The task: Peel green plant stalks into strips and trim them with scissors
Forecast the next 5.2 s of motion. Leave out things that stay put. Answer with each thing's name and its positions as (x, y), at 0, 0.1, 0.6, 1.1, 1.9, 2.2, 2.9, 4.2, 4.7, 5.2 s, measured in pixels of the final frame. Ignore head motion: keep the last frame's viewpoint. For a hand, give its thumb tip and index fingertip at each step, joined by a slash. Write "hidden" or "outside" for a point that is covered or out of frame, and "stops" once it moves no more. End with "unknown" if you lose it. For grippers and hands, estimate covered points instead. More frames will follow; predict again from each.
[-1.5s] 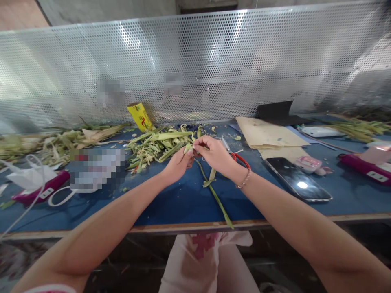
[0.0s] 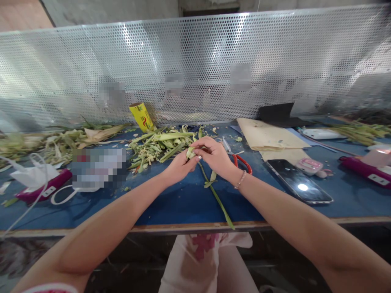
left hand: (201, 156)/(194, 160) (201, 155)/(194, 159) (197, 151)/(193, 160) (202, 158)/(194, 168) (196, 152)/(191, 158) (199, 156)/(197, 164) (198, 153)/(195, 160) (199, 152)/(194, 157) (201, 156)/(197, 162) (201, 157)/(192, 166)
right hand: (195, 150)/(190, 149) (195, 150)/(191, 149) (197, 150)/(191, 152) (203, 155)/(192, 161) (196, 150)/(195, 151) (198, 149)/(192, 152) (197, 149)/(196, 150) (197, 148)/(198, 150) (196, 157)/(191, 151) (196, 161)/(191, 155)

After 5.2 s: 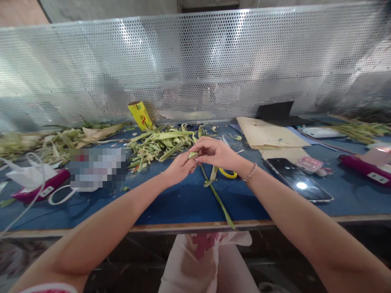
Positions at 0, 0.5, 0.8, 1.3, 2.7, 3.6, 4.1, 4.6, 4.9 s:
short pale green plant stalk: (193, 155) (199, 161) (202, 168) (203, 170) (192, 151) (192, 151) (193, 153) (195, 150) (197, 149)
left hand: (201, 156)/(191, 165) (206, 162)/(201, 172) (209, 172)/(204, 181) (211, 176)/(204, 186) (201, 151)/(195, 160) (201, 152)/(194, 160) (204, 155)/(197, 160) (196, 156)/(197, 151) (198, 152)/(197, 150)
right hand: (196, 160)/(191, 154) (198, 156)/(201, 159) (200, 164)/(204, 166) (198, 165)/(203, 168) (198, 149)/(199, 152) (197, 147)/(200, 150) (199, 148)/(199, 152) (202, 144)/(202, 149) (204, 141)/(204, 146)

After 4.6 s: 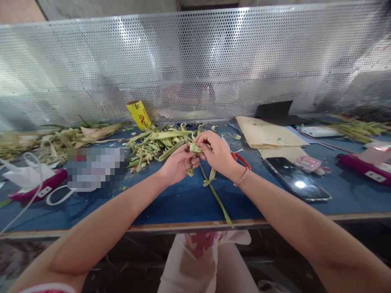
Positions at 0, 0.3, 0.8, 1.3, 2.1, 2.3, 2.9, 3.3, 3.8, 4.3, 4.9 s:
left hand: (195, 155)/(196, 150) (196, 151)/(196, 150) (192, 153)/(188, 156) (195, 154)/(190, 157) (191, 157)/(179, 160) (189, 157)/(181, 160) (188, 157)/(182, 162) (189, 158)/(185, 164) (186, 153)/(180, 157) (193, 152)/(186, 153) (187, 144)/(187, 140)
right hand: (201, 143)/(201, 148) (203, 141)/(203, 145) (202, 142)/(200, 146) (202, 145)/(199, 151) (199, 145)/(199, 150) (199, 145)/(199, 149) (199, 144)/(196, 149) (199, 143)/(198, 148) (194, 149)/(197, 147) (198, 145)/(199, 147) (197, 146)/(193, 144)

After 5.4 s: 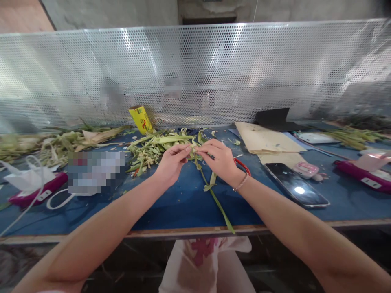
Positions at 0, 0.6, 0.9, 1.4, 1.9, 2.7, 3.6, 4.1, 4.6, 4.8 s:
short pale green plant stalk: (194, 152) (193, 154) (195, 155) (193, 154) (192, 153) (192, 153) (186, 152) stops
left hand: (192, 149)/(190, 148) (192, 149)/(191, 151) (193, 151)/(191, 149) (190, 150)/(188, 151) (190, 150)/(189, 152) (188, 148)/(186, 151) (181, 145)/(179, 150) stops
right hand: (200, 151)/(195, 152) (197, 153)/(195, 154) (197, 153)/(194, 154) (196, 153)/(193, 152) (197, 153)/(191, 151) (199, 153)/(190, 149) (192, 155)/(182, 147) (191, 155)/(184, 147) (189, 157)/(181, 147) (189, 157)/(184, 146)

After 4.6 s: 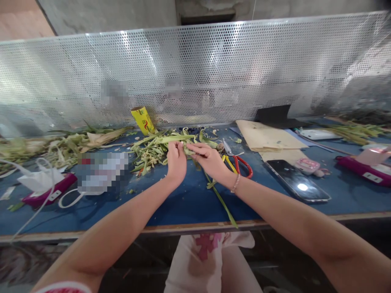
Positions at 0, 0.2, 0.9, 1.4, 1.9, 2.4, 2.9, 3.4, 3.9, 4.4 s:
short pale green plant stalk: (188, 151) (190, 151) (192, 154) (195, 156) (197, 156) (198, 157) (194, 152) (193, 152) (196, 157) (197, 160)
left hand: (181, 142)/(181, 148) (181, 143)/(181, 147) (186, 145)/(185, 148) (193, 146)/(190, 152) (194, 149)/(190, 153) (195, 145)/(192, 152) (191, 144)/(192, 147) (190, 144)/(188, 151) (196, 146)/(191, 153) (197, 148)/(194, 156)
right hand: (192, 156)/(184, 146) (192, 155)/(186, 145) (196, 151)/(193, 150) (199, 150)/(202, 157) (199, 147)/(202, 155) (198, 145)/(197, 151) (196, 153)/(201, 157) (196, 155)/(197, 159) (201, 158)/(199, 159) (199, 155)/(204, 159)

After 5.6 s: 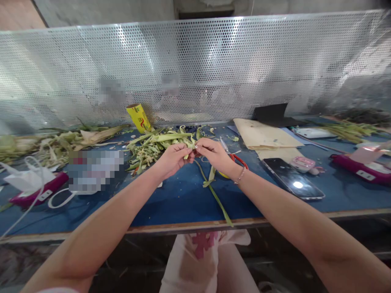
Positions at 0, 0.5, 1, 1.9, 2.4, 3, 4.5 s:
left hand: (194, 150)/(189, 156) (190, 149)/(186, 155) (186, 154)/(179, 157) (197, 152)/(195, 162) (194, 159)/(185, 168) (190, 160)/(177, 167) (182, 161)/(168, 159)
right hand: (195, 148)/(198, 156) (196, 146)/(198, 151) (196, 159)/(193, 154) (198, 151)/(198, 156) (196, 156)/(201, 161) (195, 156)/(202, 161) (199, 158)/(202, 154)

